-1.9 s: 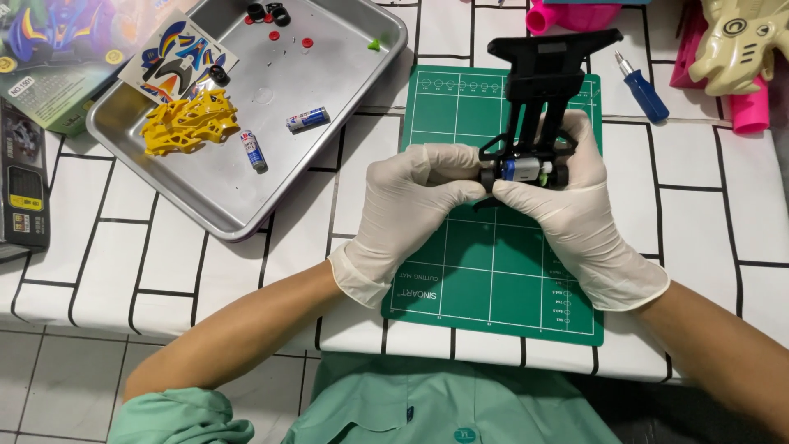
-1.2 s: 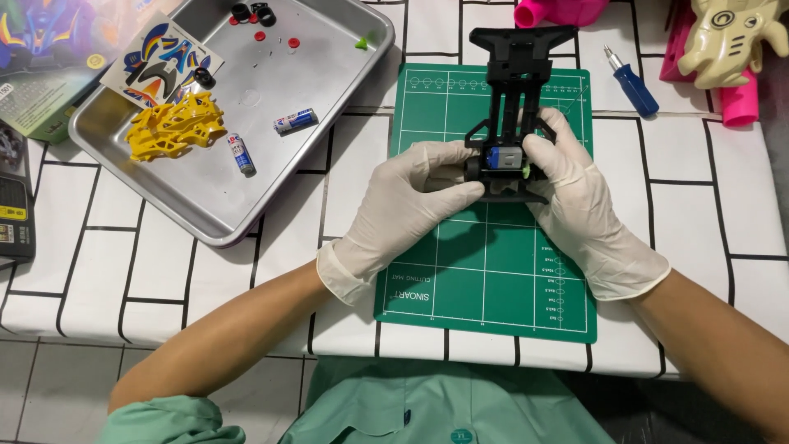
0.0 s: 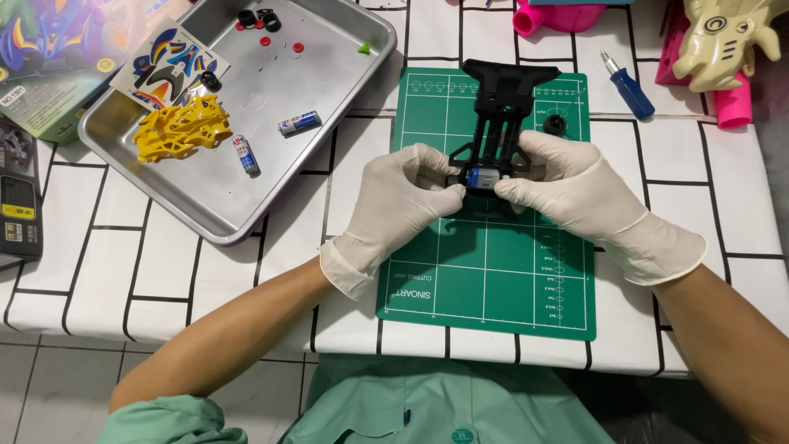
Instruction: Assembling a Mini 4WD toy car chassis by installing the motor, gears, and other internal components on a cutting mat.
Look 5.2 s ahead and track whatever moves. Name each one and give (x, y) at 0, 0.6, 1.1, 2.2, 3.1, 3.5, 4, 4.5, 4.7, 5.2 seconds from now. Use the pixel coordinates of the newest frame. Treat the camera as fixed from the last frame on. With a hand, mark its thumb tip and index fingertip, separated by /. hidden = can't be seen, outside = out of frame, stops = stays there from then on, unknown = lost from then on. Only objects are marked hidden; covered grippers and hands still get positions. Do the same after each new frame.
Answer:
black toy car chassis: (496, 136) (498, 137) (485, 153) (469, 176) stops
small black wheel: (211, 81) (211, 81) (211, 81) (211, 81) (213, 82) (214, 82) (210, 68) (204, 38) (213, 25) (423, 124)
left hand: (465, 188)/(457, 174) (466, 192)/(461, 175) (470, 178)/(459, 158) (463, 179)/(453, 153) (234, 70)/(211, 28) (210, 99)/(231, 78) (227, 75)/(221, 65) (208, 45)/(209, 33) (227, 20)/(229, 13) (429, 137)/(436, 108)
right hand: (490, 189)/(486, 154) (498, 190)/(492, 153) (474, 207)/(464, 159) (491, 183)/(490, 175) (554, 128)/(540, 136) (657, 79)/(653, 52) (589, 113)/(579, 77) (557, 115)/(562, 96) (557, 114)/(549, 106) (543, 125)/(532, 114)

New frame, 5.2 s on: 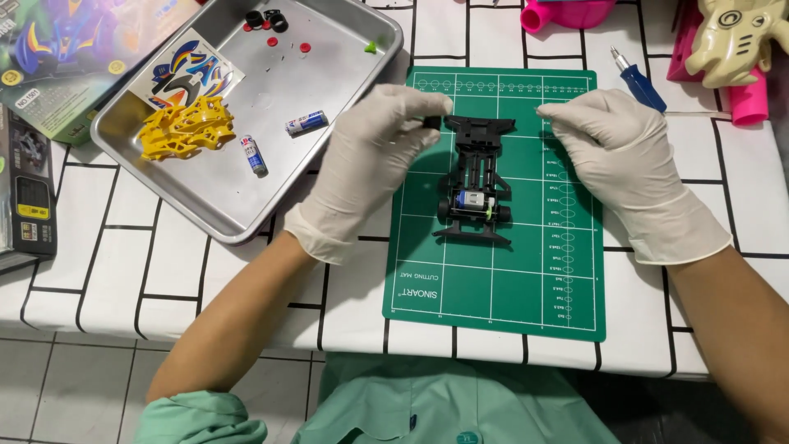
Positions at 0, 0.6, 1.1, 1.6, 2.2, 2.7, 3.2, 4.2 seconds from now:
small black wheel with axle: hidden hidden hidden hidden (543, 147) (531, 142) stops
left hand: (437, 135)/(445, 107) (454, 149)/(458, 117) (458, 151)/(463, 121) (465, 151)/(470, 121) (459, 142)/(467, 119) (459, 141)/(469, 118) (459, 144)/(469, 120) (464, 149)/(474, 122)
right hand: (553, 123)/(541, 112) (533, 138)/(525, 141) (531, 139)/(522, 141) (522, 149)/(527, 138) (535, 158)/(528, 141) (526, 159)/(535, 128) (523, 164)/(533, 136) (521, 154)/(515, 114)

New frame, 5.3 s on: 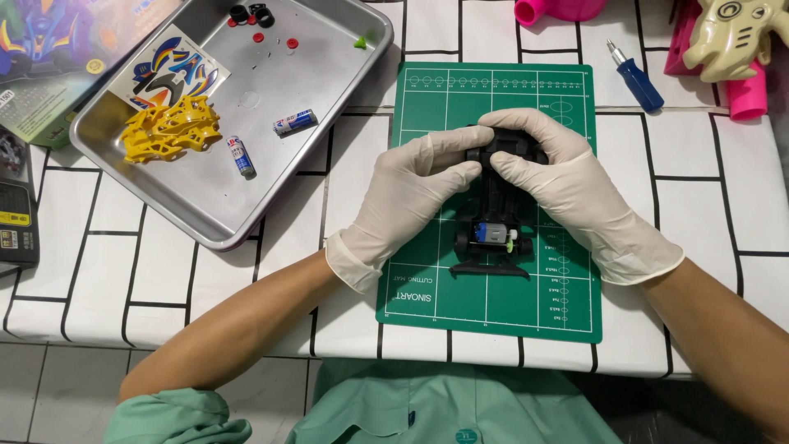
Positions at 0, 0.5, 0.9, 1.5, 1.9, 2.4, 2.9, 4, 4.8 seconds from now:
black toy car chassis: (498, 201) (512, 198) (513, 201) (511, 206) (515, 213) stops
small black wheel: (473, 154) (470, 154) (473, 158) (475, 165) (478, 175) (474, 170) (474, 174) hidden hidden
left hand: (479, 172)/(482, 136) (474, 172)/(479, 139) (474, 174)/(475, 145) (478, 183)/(474, 151) (469, 183)/(484, 158) (476, 189)/(475, 158) (479, 191)/(474, 164) (484, 181)/(475, 168) (474, 173)/(486, 155)
right hand: (490, 158)/(484, 122) (501, 162)/(495, 122) (500, 162)/(494, 128) (499, 165)/(492, 133) (502, 168)/(490, 137) (504, 170)/(497, 138) (502, 172)/(494, 139) (495, 176)/(492, 136) (500, 172)/(497, 133)

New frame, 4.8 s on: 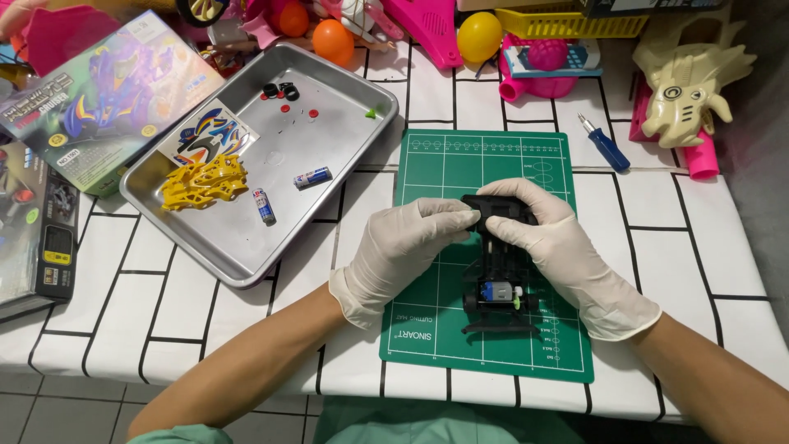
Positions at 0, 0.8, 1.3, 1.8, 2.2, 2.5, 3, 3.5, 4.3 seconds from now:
black toy car chassis: (499, 261) (498, 256) (496, 264) (494, 254) (490, 251) (486, 255) (467, 236) (470, 241) (465, 236)
small black wheel: hidden (471, 218) (467, 226) (467, 214) (465, 212) hidden hidden hidden (439, 198)
left hand: (463, 222)/(472, 207) (477, 235)/(472, 196) (463, 228)/(469, 211) (473, 224)/(468, 194) (477, 225)/(468, 207) (475, 225)/(467, 216) (458, 201)/(450, 193) (459, 209)/(454, 202) (461, 209)/(451, 195)
right hand: (487, 222)/(484, 190) (491, 214)/(487, 181) (483, 225)/(478, 192) (486, 213)/(485, 178) (477, 217)/(483, 175) (475, 217)/(479, 185) (497, 205)/(505, 147) (495, 206)/(492, 187) (483, 215)/(485, 188)

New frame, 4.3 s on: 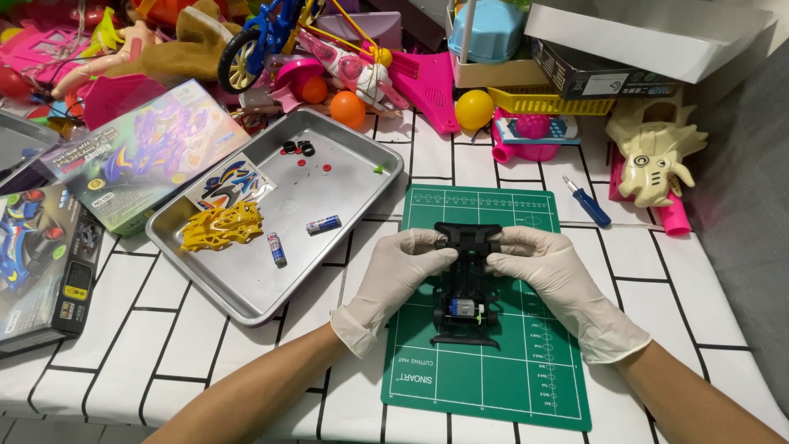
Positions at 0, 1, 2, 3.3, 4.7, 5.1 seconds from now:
black toy car chassis: (465, 281) (467, 279) (467, 279) (467, 279) (466, 262) (451, 248)
small black wheel with axle: (494, 247) (490, 249) (490, 249) (490, 249) (490, 235) (478, 213)
small black wheel: (441, 245) (442, 248) (442, 248) (442, 248) (443, 228) (424, 216)
black rubber tire: (308, 149) (308, 149) hidden (484, 283) (494, 294) (482, 284)
left hand: (462, 256)/(453, 243) (425, 227)/(424, 217) (302, 153)/(308, 152) (476, 293)/(491, 259) (458, 303)/(449, 243) (473, 294)/(458, 246)
right hand: (481, 261)/(483, 238) (489, 256)/(487, 243) (497, 253)/(491, 239) (496, 292)/(500, 272) (501, 307)/(498, 295) (494, 298)/(493, 277)

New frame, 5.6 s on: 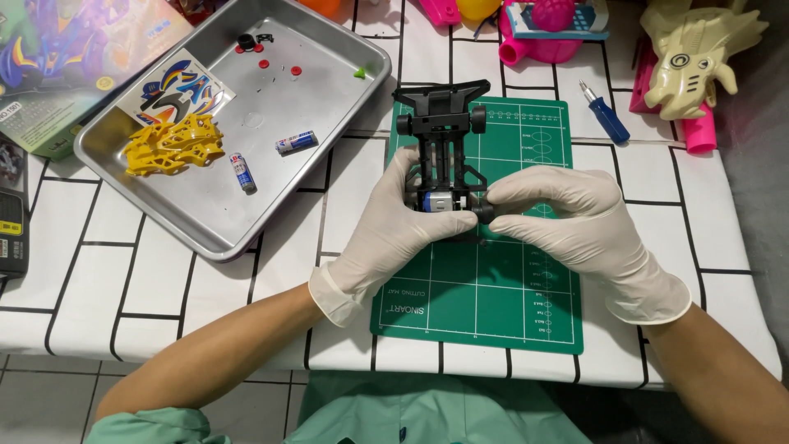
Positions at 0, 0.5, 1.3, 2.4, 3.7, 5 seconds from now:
right hand: (492, 231)/(494, 196) (483, 222)/(482, 193) (484, 221)/(483, 200) (480, 221)/(478, 202) (476, 218)/(473, 198) (476, 223)/(471, 207)

